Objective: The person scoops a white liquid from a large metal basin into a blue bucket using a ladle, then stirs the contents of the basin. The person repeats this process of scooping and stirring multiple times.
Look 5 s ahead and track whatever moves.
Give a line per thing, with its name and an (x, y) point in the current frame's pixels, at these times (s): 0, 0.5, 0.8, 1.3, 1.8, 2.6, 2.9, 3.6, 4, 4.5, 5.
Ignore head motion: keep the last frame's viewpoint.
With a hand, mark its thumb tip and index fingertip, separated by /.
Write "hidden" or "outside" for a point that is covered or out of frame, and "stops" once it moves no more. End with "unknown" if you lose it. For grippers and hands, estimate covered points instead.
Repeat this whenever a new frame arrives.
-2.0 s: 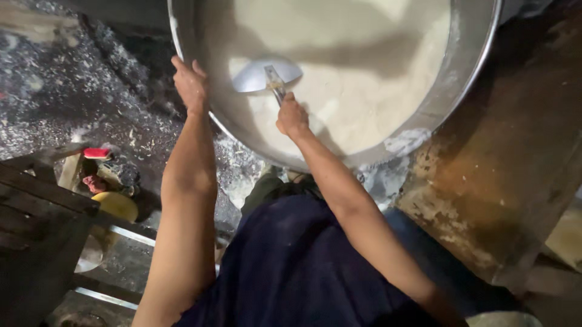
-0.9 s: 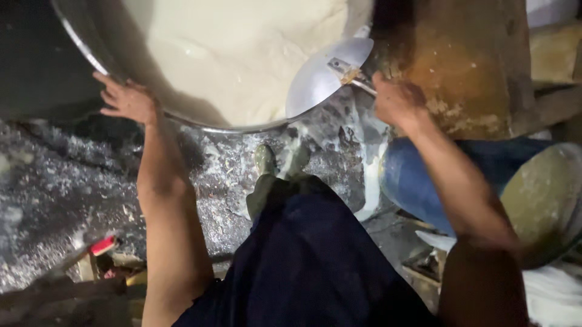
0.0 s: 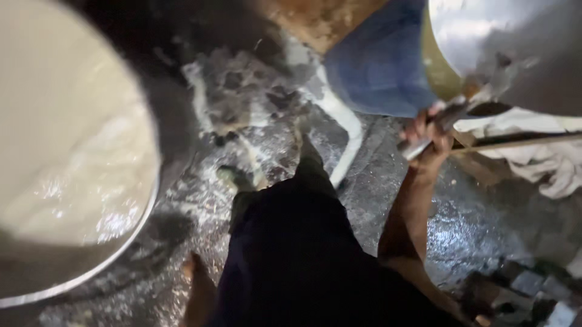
large metal ladle: (505, 56) (547, 78) (482, 82) (476, 73) (482, 18) (150, 39) (78, 91) (74, 110) (76, 55) outside (504, 41)
left hand: (193, 242)/(189, 252) (230, 170)/(214, 171) (230, 157)/(213, 155) (256, 146)/(241, 141) (261, 170)/(249, 171) (132, 250)/(132, 255) (114, 230)/(101, 255) (104, 223)/(95, 244) (101, 221)/(94, 241) (134, 234)/(144, 231) (242, 220)/(242, 233)
right hand: (431, 124)/(432, 108) (487, 90)/(484, 94) (433, 106)/(428, 110) (449, 117)/(448, 124) (479, 82)/(480, 92) (208, 75)/(211, 78) (139, 106)/(144, 105) (123, 114)/(125, 113) (125, 81)/(124, 72) outside (421, 90)/(425, 91)

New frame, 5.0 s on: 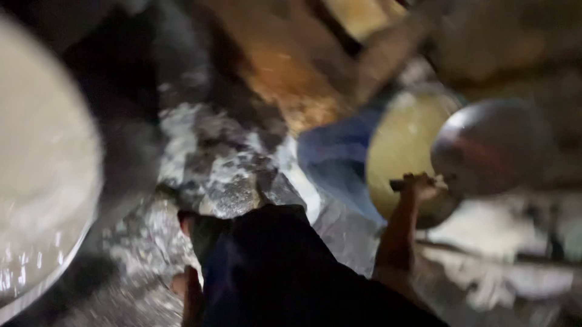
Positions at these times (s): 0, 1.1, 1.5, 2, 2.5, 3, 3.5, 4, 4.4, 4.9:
large metal ladle: (486, 153) (458, 188) (391, 137) (224, 113) (64, 135) (40, 138) (87, 91) outside outside outside
left hand: (184, 258)/(178, 274) (206, 233)/(194, 232) (196, 243)/(201, 248) (69, 307)/(70, 306) (36, 294)/(10, 321) (43, 295)/(25, 309) (33, 294)/(19, 305) (25, 291)/(21, 300) (29, 285)/(28, 292) (16, 294)/(15, 300)
right hand: (411, 171)/(414, 173) (436, 235)/(436, 237) (409, 196)/(416, 201) (273, 160)/(277, 160) (134, 163)/(137, 163) (103, 163)/(109, 159) (137, 124)/(141, 122) (113, 123)/(110, 80) (32, 182)/(10, 157) (59, 217)/(47, 197)

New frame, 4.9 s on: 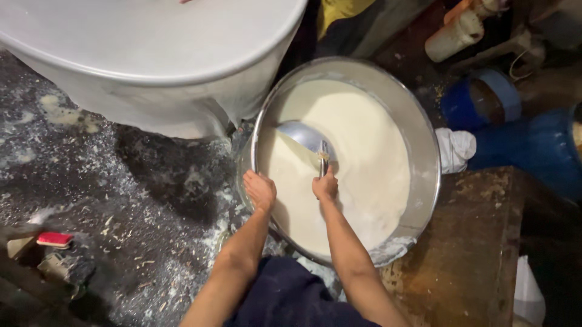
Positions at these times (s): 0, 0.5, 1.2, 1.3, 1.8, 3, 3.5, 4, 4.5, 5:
large metal ladle: (307, 144) (323, 182) (378, 222) (387, 223) (416, 171) (329, 151) (332, 121) (320, 163) (355, 202) (394, 219)
right hand: (318, 178)/(328, 167) (336, 217)/(344, 205) (398, 247)/(398, 236) (410, 249)/(409, 235) (424, 218)/(438, 210) (338, 203)/(344, 200) (331, 165)/(341, 162) (335, 195)/(345, 185) (371, 234)/(378, 219) (424, 250)/(431, 233)

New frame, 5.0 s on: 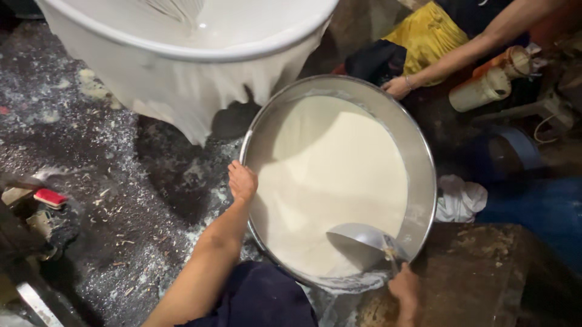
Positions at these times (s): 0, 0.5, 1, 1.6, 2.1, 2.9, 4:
large metal ladle: (368, 241) (400, 178) (388, 208) (365, 239) (343, 230) (321, 171) (285, 201)
left hand: (247, 167)/(239, 166) (246, 166)/(238, 165) (246, 166)/(238, 165) (244, 165)/(235, 165) (242, 161)/(234, 162) (242, 159)/(234, 159) (238, 155)/(229, 156)
right hand: (391, 278)/(402, 263) (394, 225)/(416, 222) (368, 232)/(381, 237) (333, 241)/(338, 242) (319, 233)/(321, 232) (303, 193)/(316, 194) (296, 241)/(303, 231)

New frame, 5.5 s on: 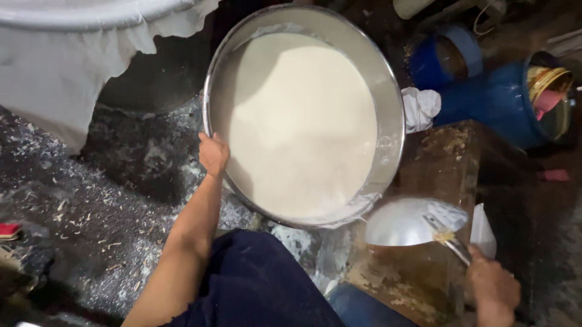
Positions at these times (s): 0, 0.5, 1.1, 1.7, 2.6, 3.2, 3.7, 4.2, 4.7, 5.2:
large metal ladle: (418, 223) (412, 143) (360, 152) (321, 153) (329, 54) (275, 80) (262, 118) (296, 162) (342, 187) (389, 177)
left hand: (217, 134)/(207, 137) (215, 133)/(186, 128) (210, 137)/(188, 128) (208, 137)/(192, 133) (210, 140)/(197, 138) (215, 145)/(205, 140) (214, 142)/(203, 137) (220, 137)/(208, 133) (225, 137)/(216, 133) (225, 138)/(216, 135)
right hand: (474, 255)/(473, 253) (422, 196)/(437, 190) (341, 181)/(350, 186) (310, 189)/(321, 189) (309, 115)/(320, 112) (282, 118)/(292, 114) (274, 150)/(281, 143) (305, 188)/(311, 182) (358, 215)/(361, 209) (417, 211)/(419, 202)

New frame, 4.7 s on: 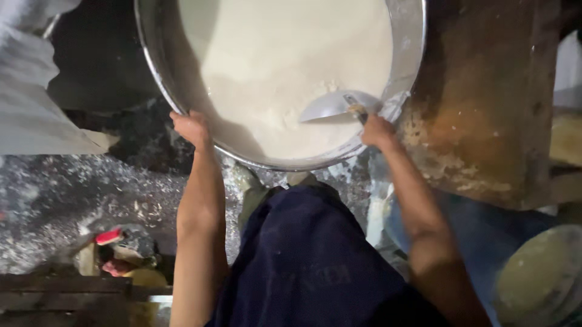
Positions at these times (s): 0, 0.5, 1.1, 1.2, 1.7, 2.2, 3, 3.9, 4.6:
large metal ladle: (342, 107) (386, 75) (358, 13) (357, 17) (365, 35) (361, 69) (341, 105) (303, 80) (244, 61)
right hand: (369, 132)/(373, 122) (434, 105)/(435, 91) (358, 47)/(371, 37) (355, 53)/(367, 45) (355, 73)/(365, 70) (349, 101)/(358, 99) (322, 127)/(322, 127) (285, 104)/(283, 105) (261, 99)/(267, 94)

